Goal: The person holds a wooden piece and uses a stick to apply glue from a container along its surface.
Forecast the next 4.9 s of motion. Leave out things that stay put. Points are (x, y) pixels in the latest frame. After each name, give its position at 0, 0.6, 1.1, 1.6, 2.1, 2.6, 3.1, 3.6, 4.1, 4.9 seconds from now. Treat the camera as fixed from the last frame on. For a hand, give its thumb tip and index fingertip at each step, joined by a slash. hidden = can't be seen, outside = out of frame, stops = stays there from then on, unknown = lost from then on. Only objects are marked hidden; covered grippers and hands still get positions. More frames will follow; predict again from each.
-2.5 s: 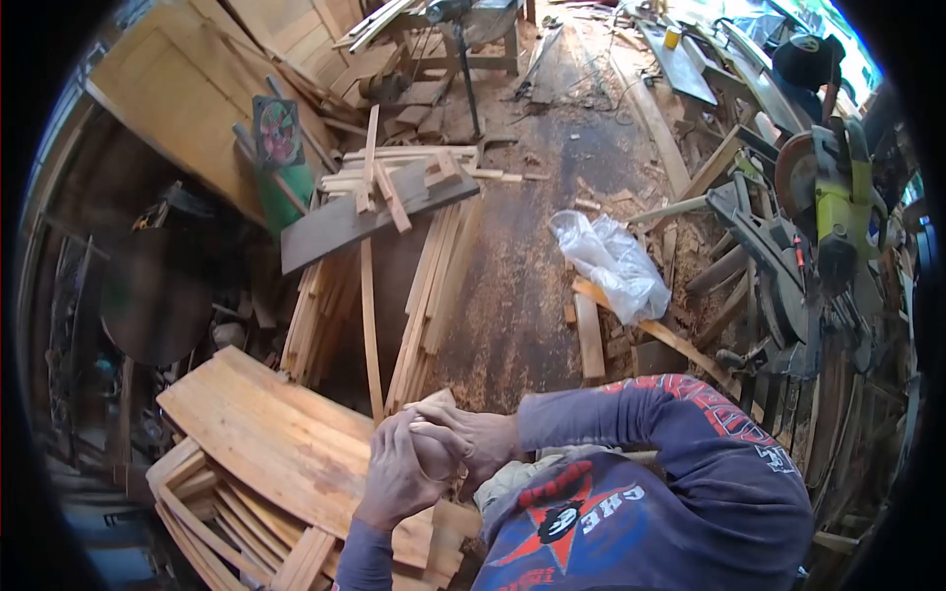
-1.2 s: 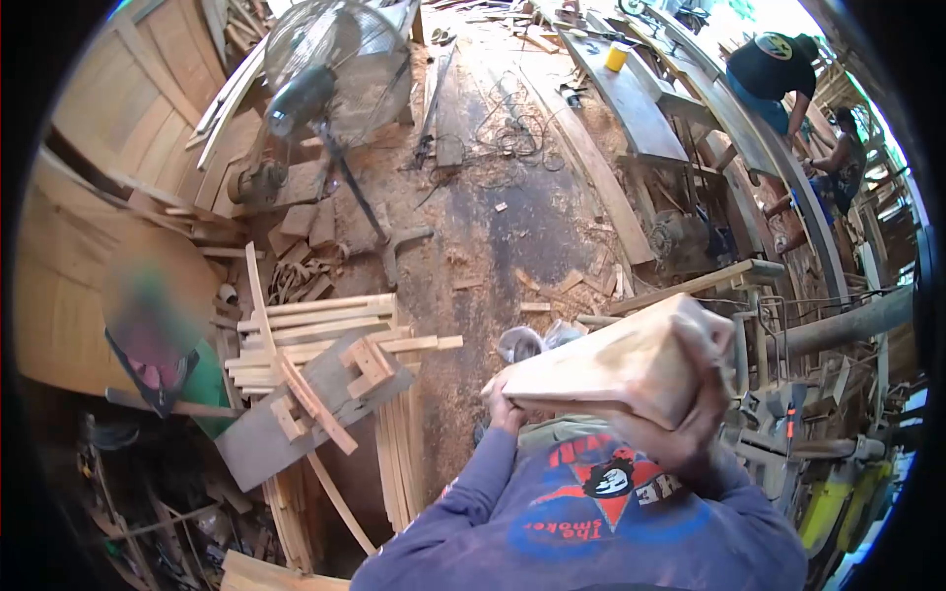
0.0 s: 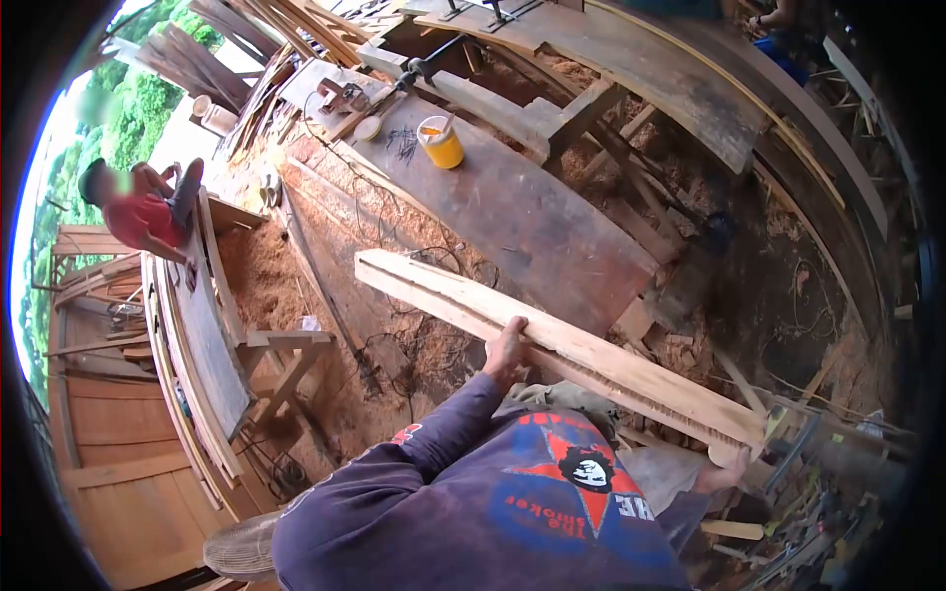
curved grooved wooden piece: (554, 347) (550, 295) (541, 290) (566, 285) stops
yellow glue container: (440, 142) (440, 142) (440, 142) (444, 138) (466, 142) (481, 149) (546, 175) (629, 225) (528, 199) (457, 185)
thin glue stick: (448, 124) (448, 124) (448, 124) (441, 121) (446, 117) (480, 137) (568, 224) (713, 296) (764, 296) (673, 251)
left hand: (523, 315)/(522, 319) (580, 227)/(572, 246) (566, 237)/(565, 252) (449, 146)/(431, 118) (454, 152)/(450, 116) (468, 155)/(487, 118) (538, 195)/(573, 158) (623, 237)/(642, 187) (542, 214)/(529, 170) (470, 191)/(453, 160)
right hand: (748, 449)/(756, 425) (757, 323)/(752, 318) (758, 292)/(770, 300) (443, 121)/(439, 107) (465, 125)/(468, 125) (489, 149)/(493, 161) (579, 250)/(570, 255) (727, 337)/(726, 329) (790, 298)/(789, 299) (701, 257)/(701, 259)

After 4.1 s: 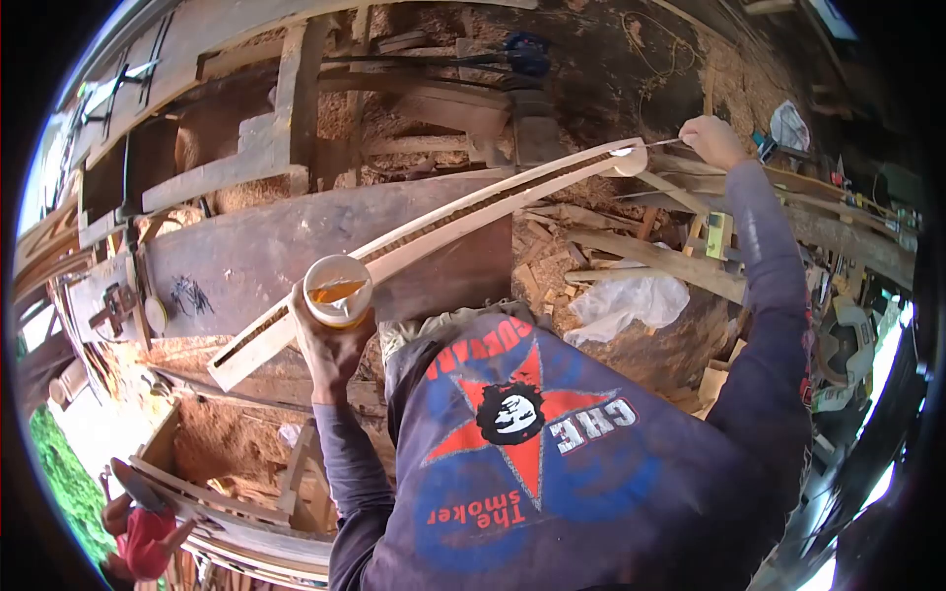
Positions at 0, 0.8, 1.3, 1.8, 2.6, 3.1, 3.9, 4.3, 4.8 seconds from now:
yellow glue container: (337, 293) (266, 337) (265, 344) (266, 314) (237, 334) (248, 313) (361, 281) (399, 298) (452, 278)
thin glue stick: (650, 145) (529, 188) (643, 145) (629, 153) (538, 181) (589, 170) (518, 245) (435, 334) (540, 310)
left hand: (368, 311)/(309, 278) (289, 348)/(242, 326) (287, 354)/(239, 333) (289, 327)/(238, 301) (256, 346)/(210, 322) (267, 330)/(219, 297) (379, 322)/(356, 236) (406, 339)/(394, 257) (469, 325)/(498, 248)
right hand: (686, 138)/(684, 136) (567, 185)/(567, 182) (673, 135)/(673, 136) (652, 153)/(656, 155) (561, 177)/(556, 176) (628, 160)/(618, 158) (395, 314)/(397, 294) (452, 331)/(454, 313) (528, 312)/(529, 314)

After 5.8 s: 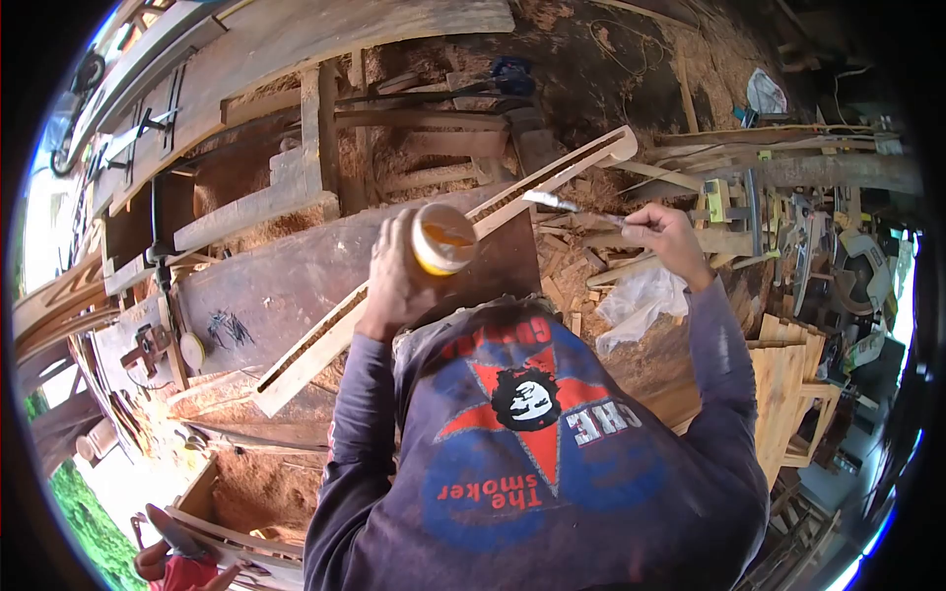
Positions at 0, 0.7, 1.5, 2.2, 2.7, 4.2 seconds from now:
yellow glue container: (439, 241) (356, 337) (350, 351) (346, 363) (380, 364) (342, 405)
thin glue stick: (579, 210) (627, 147) (587, 162) (582, 164) (605, 145) (605, 152)
left hand: (458, 277)/(414, 206) (381, 351)/(327, 323) (376, 360)/(325, 340) (374, 372)/(321, 352) (408, 371)/(351, 354) (366, 411)/(317, 397)
right hand: (625, 233)/(627, 228) (653, 149)/(656, 144) (620, 157)/(619, 151) (601, 155)/(602, 151) (627, 132)/(632, 129) (627, 145)/(633, 139)

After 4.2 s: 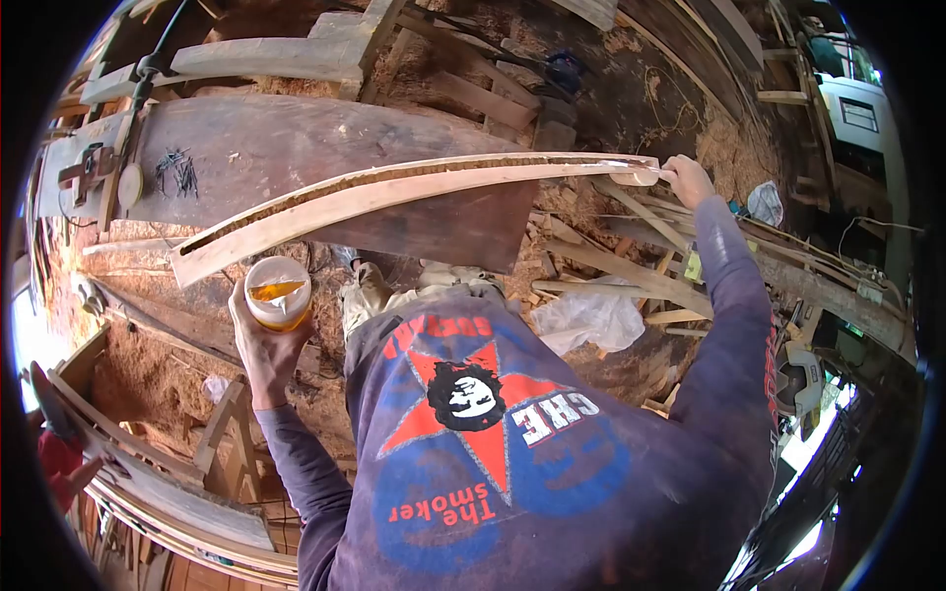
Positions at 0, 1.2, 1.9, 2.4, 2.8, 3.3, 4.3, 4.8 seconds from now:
yellow glue container: (279, 294) (357, 230) (338, 251) (313, 251) (300, 222) (254, 258) (199, 380) (233, 411)
thin glue stick: (639, 168) (673, 165) (458, 202) (332, 245) (380, 199) (328, 185) (160, 281) (151, 299)
left hand: (306, 311)/(253, 274) (387, 254)/(330, 206) (354, 288)/(302, 218) (338, 288)/(288, 207) (326, 262)/(277, 183) (280, 281)/(229, 239) (214, 380)/(184, 381) (246, 407)/(222, 417)
right hand: (662, 173)/(668, 171) (687, 174)/(686, 168) (573, 186)/(561, 169) (350, 242)/(348, 234) (444, 191)/(442, 189) (390, 200)/(397, 193) (166, 273)/(169, 267) (153, 294)/(157, 284)

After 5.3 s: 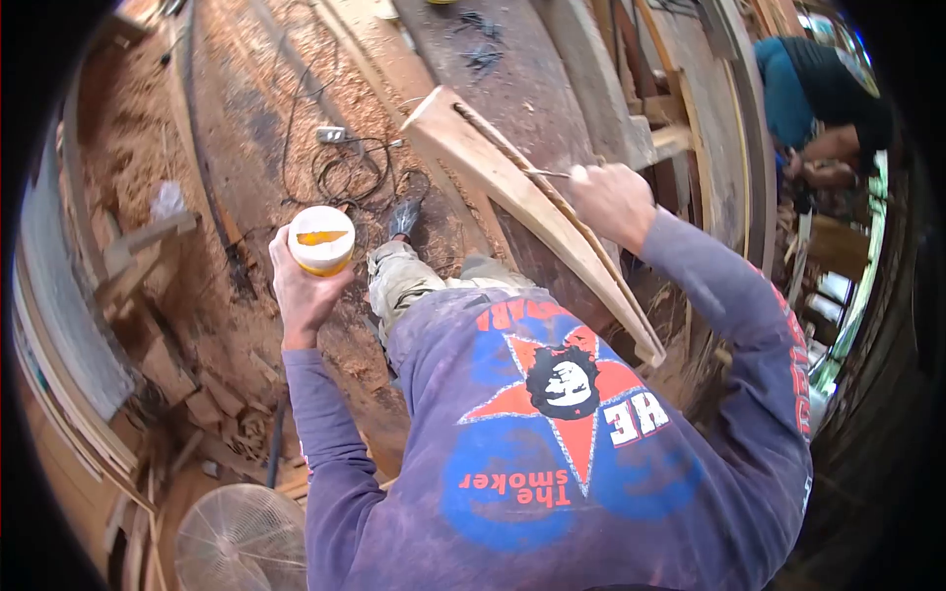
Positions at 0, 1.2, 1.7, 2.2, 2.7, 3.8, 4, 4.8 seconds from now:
yellow glue container: (321, 242) (381, 191) (495, 210) (628, 311) (647, 344) (691, 340) (686, 329) (624, 241)
thin glue stick: (548, 173) (543, 160) (649, 246) (702, 372) (702, 406) (702, 353) (695, 351) (659, 307)
left hand: (345, 260)/(297, 224) (397, 220)/(363, 158) (490, 240)/(495, 171) (602, 328)/(651, 291) (623, 364)/(665, 325) (664, 359)/(714, 327) (660, 348)/(711, 321) (614, 264)/(631, 212)
right hand: (583, 194)/(589, 194) (584, 205)/(589, 206) (683, 281)/(686, 283) (699, 394)/(704, 393) (693, 428)/(696, 431) (691, 380)/(698, 380) (695, 366)/(693, 367) (669, 342)/(667, 345)

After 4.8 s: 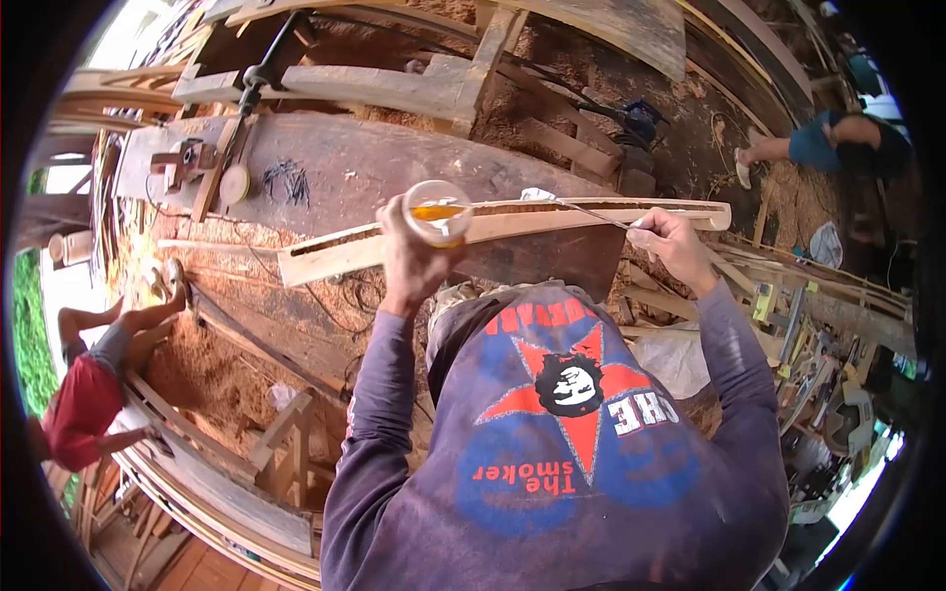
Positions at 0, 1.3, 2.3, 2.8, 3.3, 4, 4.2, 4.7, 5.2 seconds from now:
yellow glue container: (436, 217) (300, 365) (358, 382) (361, 362) (347, 328) (382, 260) (403, 251) (367, 212) (354, 167)
thin glue stick: (579, 208) (403, 224) (555, 210) (556, 210) (603, 210) (642, 204) (661, 212) (660, 207) (655, 207)
left hand: (456, 239)/(405, 195) (316, 359)/(279, 364) (374, 376)/(327, 381) (382, 361)/(328, 355) (370, 329)/(312, 312) (412, 270)/(345, 242) (432, 262)/(362, 229) (393, 229)/(331, 191) (372, 189)/(336, 136)
right hand: (631, 233)/(637, 236) (424, 214)/(433, 210) (591, 212)/(591, 206) (590, 209)/(591, 205) (634, 208)/(634, 205) (673, 213)/(669, 208) (682, 217)/(679, 212) (670, 207)/(675, 203) (673, 220)/(677, 220)

